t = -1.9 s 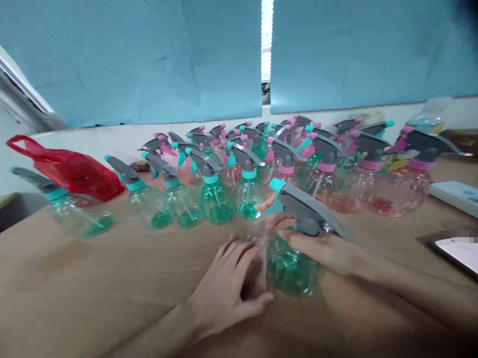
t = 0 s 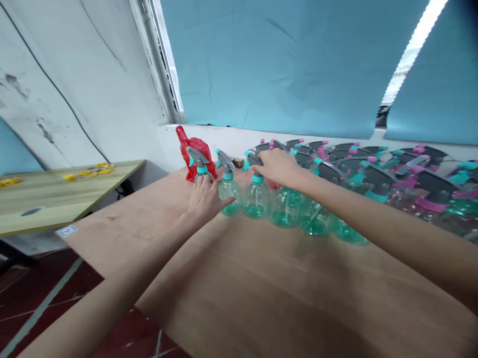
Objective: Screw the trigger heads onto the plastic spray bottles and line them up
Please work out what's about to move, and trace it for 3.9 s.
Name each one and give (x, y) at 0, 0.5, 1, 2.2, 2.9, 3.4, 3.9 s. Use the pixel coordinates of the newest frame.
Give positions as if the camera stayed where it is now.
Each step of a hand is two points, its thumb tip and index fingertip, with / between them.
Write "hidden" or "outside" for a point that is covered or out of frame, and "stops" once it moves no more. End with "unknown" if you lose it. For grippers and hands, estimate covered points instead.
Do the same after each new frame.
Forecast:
green spray bottle with grey trigger head: (257, 189) (255, 198) (296, 241) (475, 281) stops
left hand: (234, 196)/(224, 182) (236, 198)/(223, 181) (319, 276)/(293, 225) (412, 313)/(383, 265) unknown
right hand: (252, 166)/(261, 167) (251, 174)/(259, 174) (309, 228)/(313, 214) outside/(451, 218) unknown

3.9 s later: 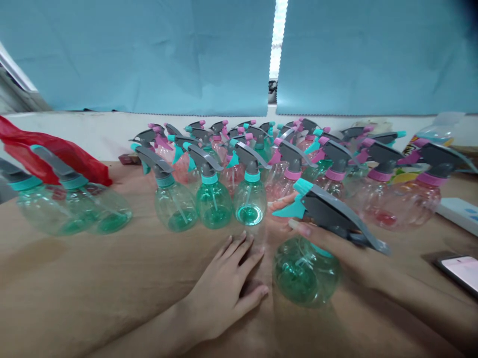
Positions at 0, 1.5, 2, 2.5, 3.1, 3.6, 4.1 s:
right hand: (292, 224)/(280, 220) (292, 229)/(281, 220) (302, 229)/(299, 233) (295, 232)/(281, 210) (285, 234)/(271, 203) (287, 237)/(278, 235) (288, 233)/(274, 232)

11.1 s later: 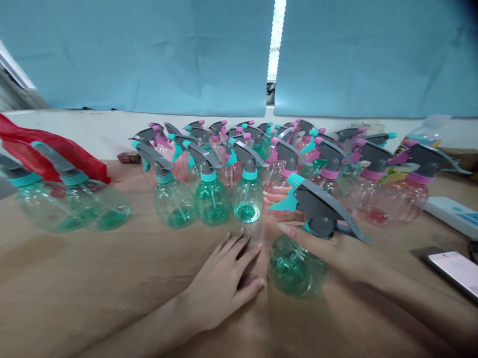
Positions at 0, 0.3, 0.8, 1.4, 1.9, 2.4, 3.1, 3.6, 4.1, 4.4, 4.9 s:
green spray bottle with grey trigger head: (302, 245) (302, 247) (229, 266) (85, 307) (107, 227) (127, 207) (134, 194) stops
green spray bottle with grey trigger head: (171, 193) (171, 193) (171, 193) (171, 193) (171, 193) (170, 198) (156, 233) (227, 272) (295, 260) (295, 249) (305, 238)
left hand: (261, 283)/(261, 248) (261, 282)/(266, 252) (235, 315)/(221, 249) (112, 318)/(107, 275) (109, 245)/(93, 221) (129, 222)/(114, 201) (135, 250)/(126, 219) (232, 335)/(218, 249) (315, 328)/(292, 233) (311, 312)/(287, 223) (269, 296)/(267, 241)
right hand: (282, 227)/(277, 219) (282, 224)/(275, 220) (190, 255)/(202, 233) outside/(14, 279) (100, 185)/(131, 166) (147, 171)/(163, 163) (119, 204)/(145, 198) (220, 316)/(221, 229) (278, 246)/(277, 212) (279, 224)/(280, 208) (289, 207)/(279, 201)

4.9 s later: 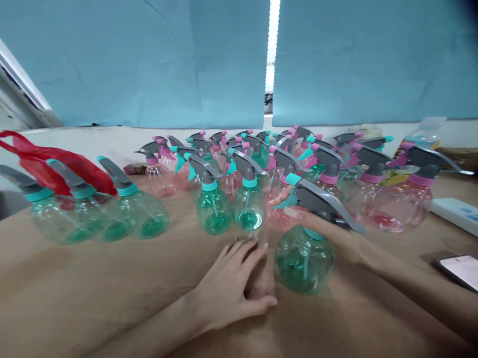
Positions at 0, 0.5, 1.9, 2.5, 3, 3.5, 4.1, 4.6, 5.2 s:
left hand: (273, 307)/(269, 249) (271, 302)/(269, 252) (271, 295)/(270, 252) stops
right hand: (288, 214)/(278, 208) (288, 212)/(306, 224) (286, 212)/(279, 201) stops

